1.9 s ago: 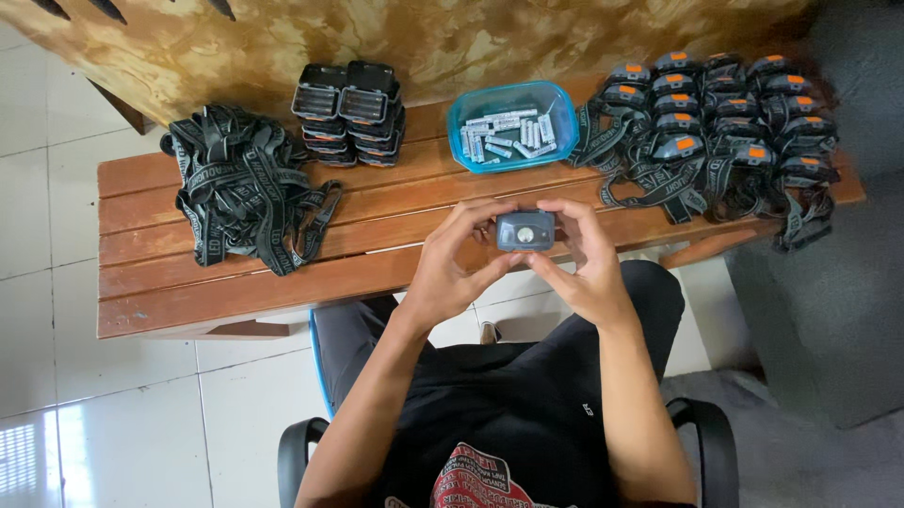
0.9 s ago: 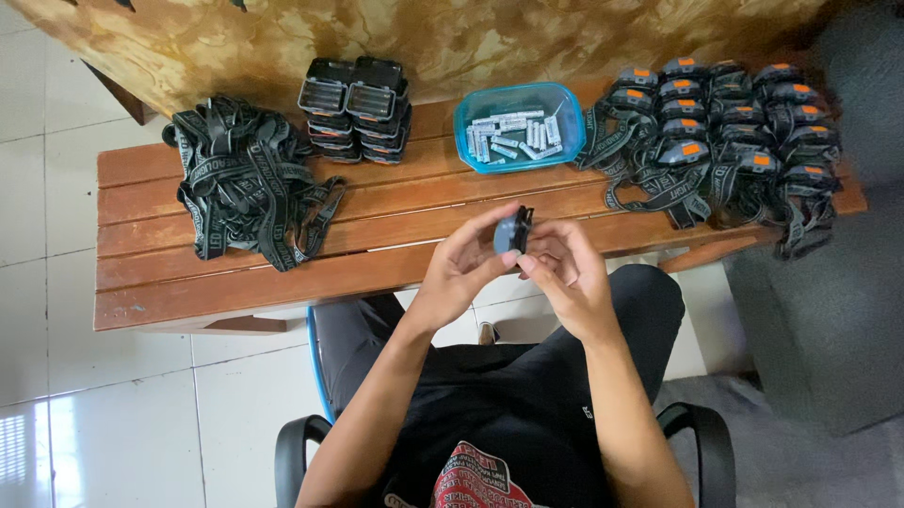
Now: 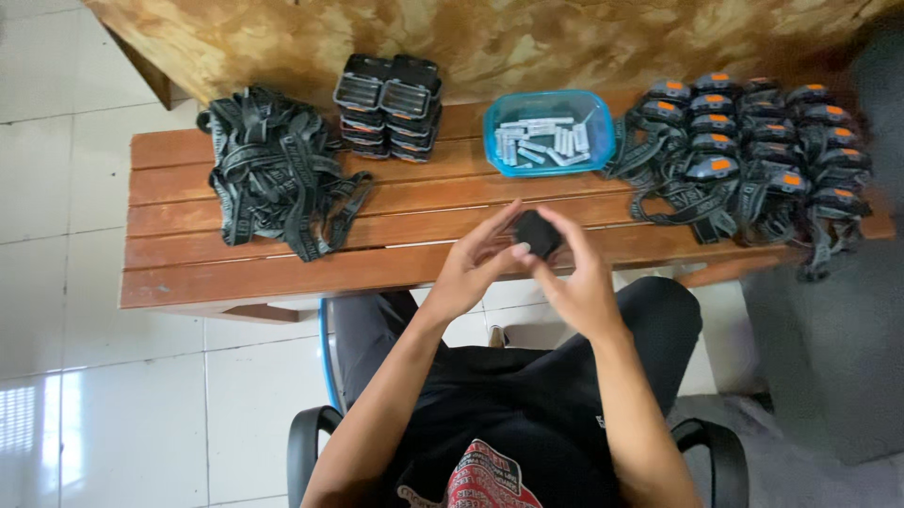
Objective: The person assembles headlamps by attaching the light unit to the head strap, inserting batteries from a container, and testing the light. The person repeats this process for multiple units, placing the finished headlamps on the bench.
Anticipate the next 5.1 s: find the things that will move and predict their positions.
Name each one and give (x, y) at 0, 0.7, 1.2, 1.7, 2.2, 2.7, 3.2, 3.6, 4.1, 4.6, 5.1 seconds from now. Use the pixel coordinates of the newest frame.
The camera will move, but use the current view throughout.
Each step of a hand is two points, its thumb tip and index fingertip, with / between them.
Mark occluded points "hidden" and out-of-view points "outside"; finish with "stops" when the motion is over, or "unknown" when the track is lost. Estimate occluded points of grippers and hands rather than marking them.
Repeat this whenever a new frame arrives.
gray and black headlamp light unit: (537, 234) (544, 200) stops
black and gray lettered head strap: hidden hidden hidden hidden (279, 194) (458, 246) (542, 276) (534, 270) (547, 286) (533, 279) (511, 293)
left hand: (526, 250)/(519, 199) (478, 225)/(477, 218) (468, 224)/(470, 223) (410, 204)/(412, 200) (305, 177)/(296, 180) (433, 204)/(441, 201) (497, 253)/(501, 235) (471, 257)/(458, 234) (544, 312)/(542, 279) (495, 297)/(507, 258) (534, 308)/(543, 260)
right hand: (523, 258)/(540, 209) (548, 211)/(543, 192) (551, 210)/(557, 182) (549, 210)/(562, 182) (549, 213)/(567, 186) (573, 219)/(594, 205) (616, 274)/(622, 248) (595, 285)/(595, 229) (594, 284)/(602, 237) (599, 268)/(603, 280) (544, 308)/(546, 259)

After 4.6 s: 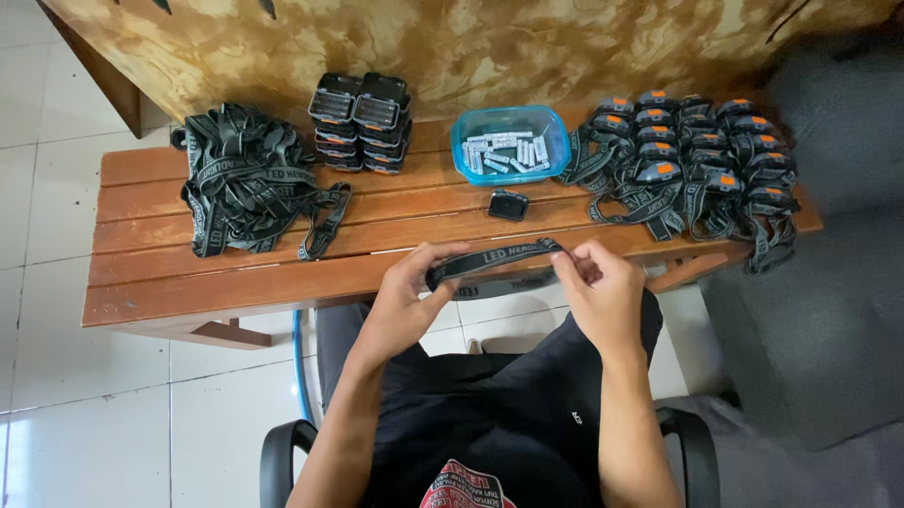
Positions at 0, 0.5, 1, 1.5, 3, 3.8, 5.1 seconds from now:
black and gray lettered head strap: (496, 268) (475, 278) (482, 282) (490, 280) (500, 271) (502, 262) (523, 273)
left hand: (461, 285)/(470, 247) (497, 291)/(502, 244) (500, 287)/(501, 250) (436, 289)/(428, 260) (446, 239)/(458, 257) (456, 278)/(457, 257) (465, 260)/(451, 262)
right hand: (556, 257)/(561, 268) (507, 291)/(506, 246) (507, 297)/(500, 249) (536, 292)/(540, 273) (538, 275)/(541, 246) (537, 256)/(541, 247) (549, 291)/(542, 249)

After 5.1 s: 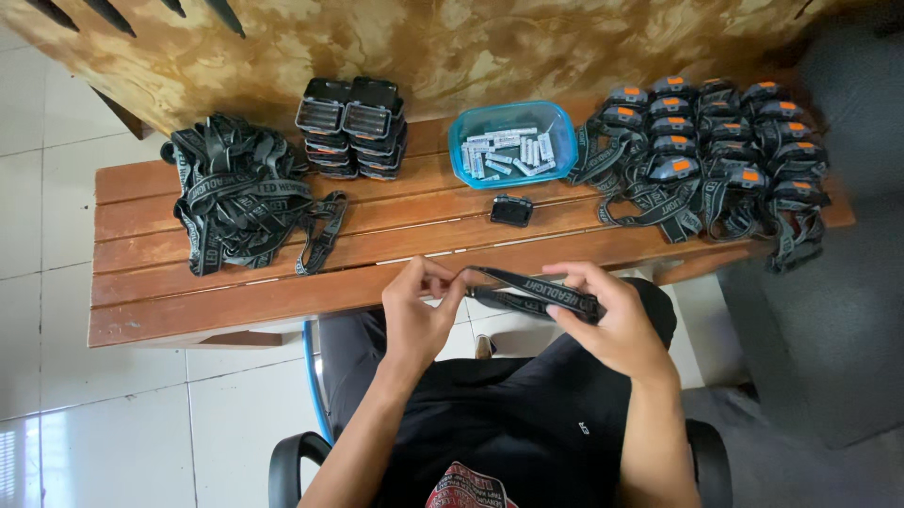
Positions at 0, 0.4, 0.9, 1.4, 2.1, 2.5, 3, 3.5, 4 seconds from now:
gray and black headlamp light unit: (511, 212) (511, 212) (511, 212) (516, 210) (497, 213) stops
black and gray lettered head strap: (527, 292) (502, 281) (516, 266) (502, 250) (501, 248) (499, 251) stops
left hand: (466, 277)/(450, 281) (450, 266)/(441, 261) (490, 256)/(497, 249) (500, 212)/(496, 200) (486, 218)/(493, 193) (500, 230)/(493, 189) (492, 217)/(489, 190) (496, 226)/(491, 188) (499, 227)/(495, 192)
right hand: (555, 311)/(547, 267) (526, 281)/(517, 271) (553, 243)/(552, 234) (512, 228)/(528, 199) (514, 223)/(519, 203) (517, 221)/(515, 221) (504, 233)/(505, 233) (508, 234)/(506, 235) (513, 233)/(511, 234)

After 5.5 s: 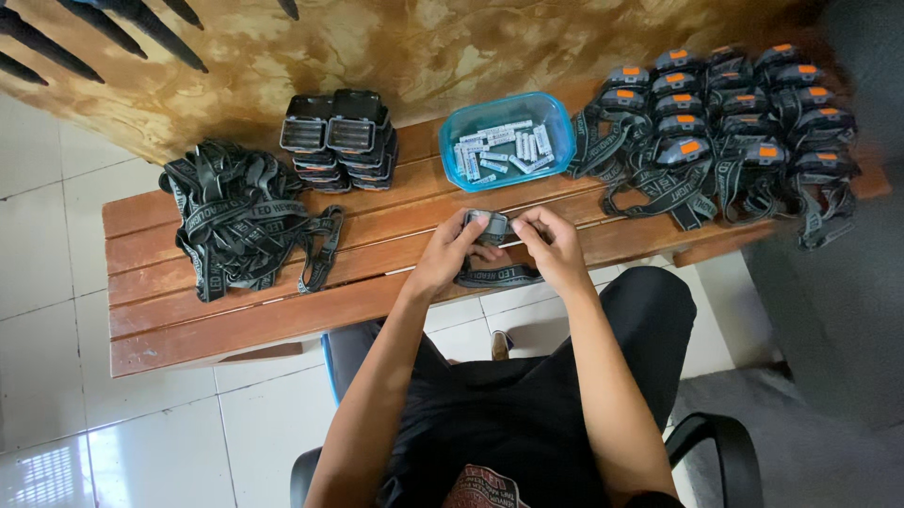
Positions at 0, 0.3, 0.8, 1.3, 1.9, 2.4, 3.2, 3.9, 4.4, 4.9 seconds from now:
gray and black headlamp light unit: (489, 227) (490, 226) (508, 228) (522, 227) (536, 230) (528, 239) (547, 223) (537, 230) (537, 231) (531, 245)
black and gray lettered head strap: (497, 262) (496, 262) (501, 264) (507, 266) (508, 268) (506, 269) (509, 248) (473, 241) (476, 266) (478, 270)
left hand: (486, 219)/(494, 218) (473, 207)/(490, 222) (489, 223)/(489, 209) (494, 226)/(499, 206) (507, 234)/(510, 230) (488, 215)/(493, 220) (499, 251)/(493, 217) (419, 240)/(411, 222) (456, 273)/(448, 255) (452, 267)/(436, 251)
right hand: (516, 224)/(514, 226) (514, 220)/(516, 223) (502, 240)/(505, 209) (520, 242)/(516, 205) (517, 246)/(516, 206) (507, 245)/(502, 230) (559, 207)/(540, 187) (536, 232)/(535, 196) (537, 230)/(535, 204) (520, 240)/(524, 217)

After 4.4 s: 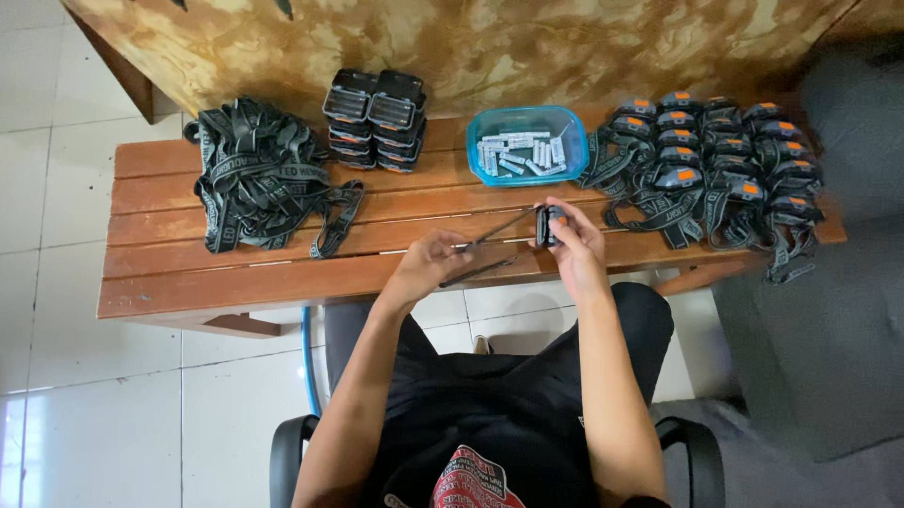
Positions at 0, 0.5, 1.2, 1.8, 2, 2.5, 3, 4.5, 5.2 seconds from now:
gray and black headlamp light unit: (549, 226) (545, 235) (574, 229) (541, 263) (546, 253) (562, 239) (593, 227) (521, 290) (543, 311)
black and gray lettered head strap: (489, 251) (493, 252) (517, 243) (485, 230) (503, 243) (514, 261) (510, 251) (547, 300) (587, 334)
left hand: (469, 255)/(462, 239) (469, 246)/(456, 229) (500, 278)/(500, 269) (474, 219)/(446, 198) (496, 236)/(493, 224) (525, 280)/(522, 271) (471, 261)/(457, 249) (534, 325)/(531, 261) (544, 359)/(537, 312)
right hand: (551, 224)/(550, 201) (537, 228)/(542, 209) (575, 214)/(573, 205) (523, 283)/(534, 241) (518, 274)/(544, 219) (556, 240)/(548, 208) (591, 244)/(599, 200) (532, 317)/(555, 240) (560, 359)/(601, 322)

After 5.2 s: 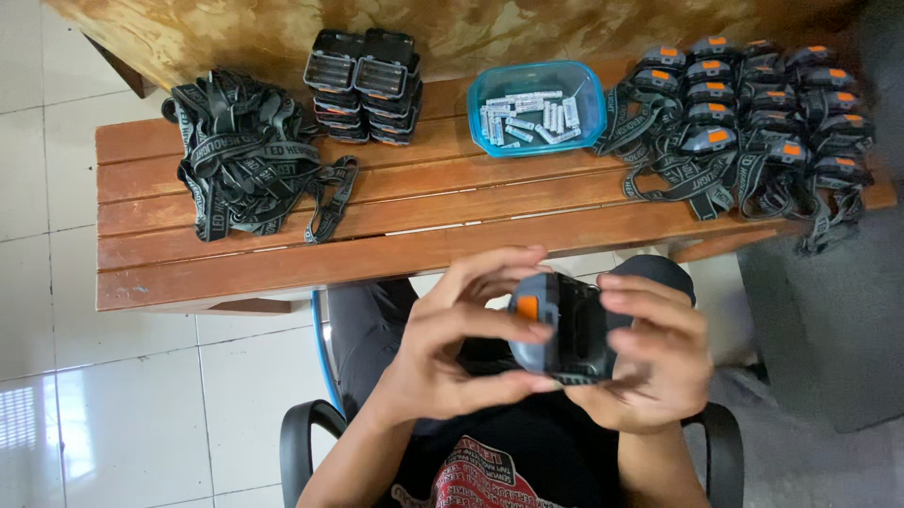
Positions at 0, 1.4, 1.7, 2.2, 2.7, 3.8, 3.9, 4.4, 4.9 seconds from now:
gray and black headlamp light unit: (548, 325) (492, 239) (481, 220) (484, 198) (554, 316) (479, 251) (498, 257) (534, 286) (532, 301)
black and gray lettered head strap: (599, 353) (596, 268) (610, 261) (607, 234) (621, 256) (585, 264) (586, 267) (606, 284) (593, 310)
left hand: (548, 384)/(540, 333) (517, 269)/(499, 211) (492, 242)/(487, 192) (488, 214)/(496, 173) (539, 327)/(575, 317) (483, 273)/(504, 228) (496, 283)/(528, 234) (561, 311)/(554, 269) (554, 331)/(542, 281)
right hand: (568, 373)/(616, 335) (668, 264)/(666, 261) (725, 310)/(733, 270) (688, 251)/(706, 228) (664, 180)/(685, 163) (653, 249)/(649, 212) (591, 282)/(601, 214) (579, 296)/(590, 286) (598, 330)/(584, 324)

